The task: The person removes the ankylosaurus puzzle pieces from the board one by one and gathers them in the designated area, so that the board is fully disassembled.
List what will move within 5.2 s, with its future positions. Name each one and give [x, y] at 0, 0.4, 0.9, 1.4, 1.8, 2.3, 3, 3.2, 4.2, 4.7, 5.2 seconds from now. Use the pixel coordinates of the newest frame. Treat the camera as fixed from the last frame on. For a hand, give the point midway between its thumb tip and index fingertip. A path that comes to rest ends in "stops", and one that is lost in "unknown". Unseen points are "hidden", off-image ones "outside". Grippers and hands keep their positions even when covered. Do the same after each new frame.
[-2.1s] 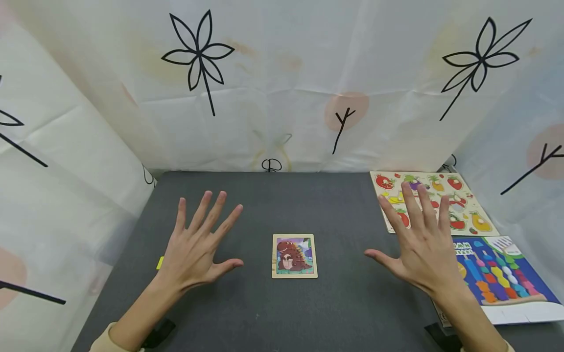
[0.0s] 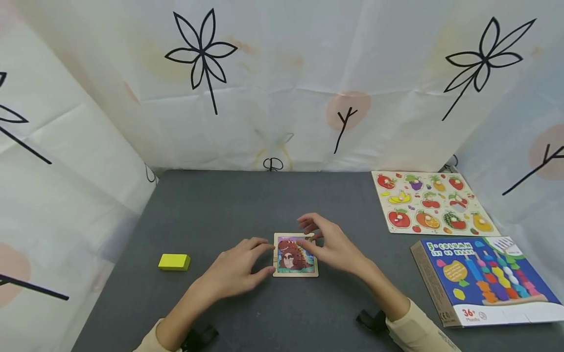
purple and red corner puzzle piece: [284, 242] [284, 242] [283, 241] [284, 241] [284, 241] [285, 240] [285, 241] [291, 241] [326, 230] stops
left hand: [272, 261] [283, 268] [283, 273] stops
right hand: [296, 234] [280, 239] [279, 241] [281, 242] [281, 244] [281, 243] [282, 242] [290, 242] [327, 229] stops

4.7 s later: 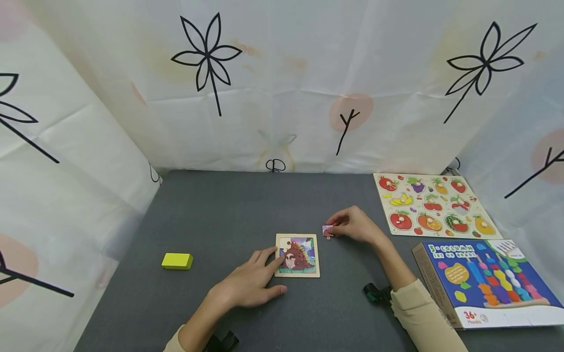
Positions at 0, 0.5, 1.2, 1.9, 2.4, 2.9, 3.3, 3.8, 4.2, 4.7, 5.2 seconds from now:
purple and red edge puzzle piece: [296, 243] [296, 243] [296, 243] [296, 243] [295, 241] [296, 240] [296, 240] [296, 242] [302, 241] [322, 236] [339, 230]
left hand: [285, 276] [285, 275] [286, 272] [298, 278] stops
right hand: [328, 229] [329, 228] [317, 235] [291, 242] [288, 246] [289, 246] [290, 244] [291, 244] [299, 242] [320, 237] [338, 229]

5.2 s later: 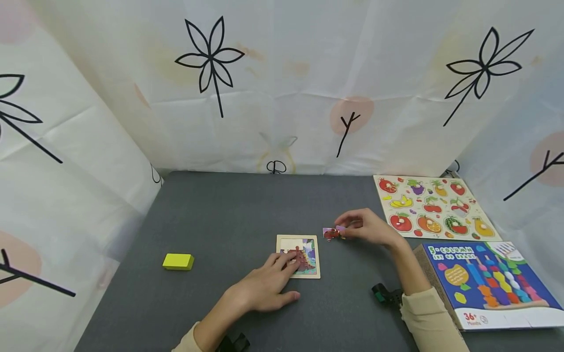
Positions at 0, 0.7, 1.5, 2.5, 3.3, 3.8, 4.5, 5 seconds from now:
right hand: [339, 231] [342, 231] [343, 232] [344, 232] [319, 240] [304, 248] stops

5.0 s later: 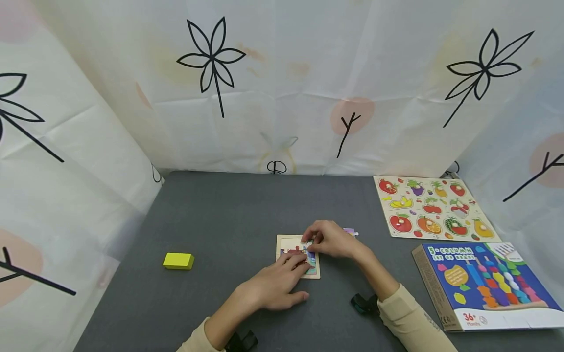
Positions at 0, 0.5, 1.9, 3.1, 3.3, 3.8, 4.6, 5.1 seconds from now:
blue and white corner puzzle piece: [307, 244] [307, 244] [360, 226] [371, 233] stops
left hand: [310, 283] [310, 283] [310, 284] [310, 284] [310, 284] [310, 283] [307, 283] [304, 299]
right hand: [305, 248] [304, 246] [359, 226] [371, 232] [372, 232] [367, 230] [335, 236] [301, 247]

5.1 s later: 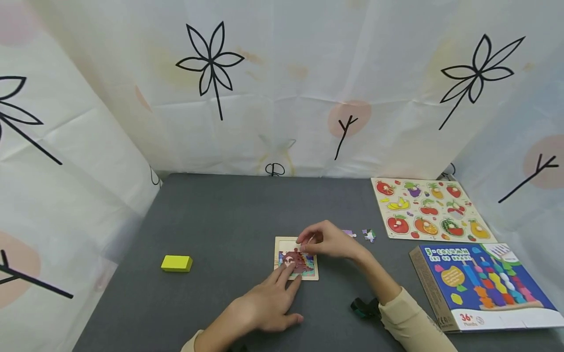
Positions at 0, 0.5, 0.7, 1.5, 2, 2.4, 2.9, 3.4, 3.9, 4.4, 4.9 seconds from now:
blue and brown edge puzzle piece: [285, 257] [285, 257] [284, 258] [284, 257] [285, 256] [290, 253] [315, 251] [330, 252] stops
right hand: [299, 248] [280, 253] [280, 255] [280, 256] [280, 255] [287, 252] [315, 248] [327, 250] [325, 251] stops

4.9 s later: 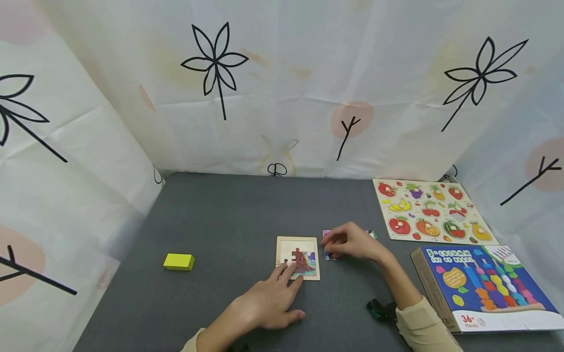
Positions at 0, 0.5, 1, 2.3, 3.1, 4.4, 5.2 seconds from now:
reddish-brown interior puzzle piece: [299, 257] [299, 257] [299, 257] [299, 257] [313, 256] [351, 252] [353, 255]
right hand: [324, 249] [310, 252] [296, 254] [296, 254] [315, 254] [351, 250] [352, 251]

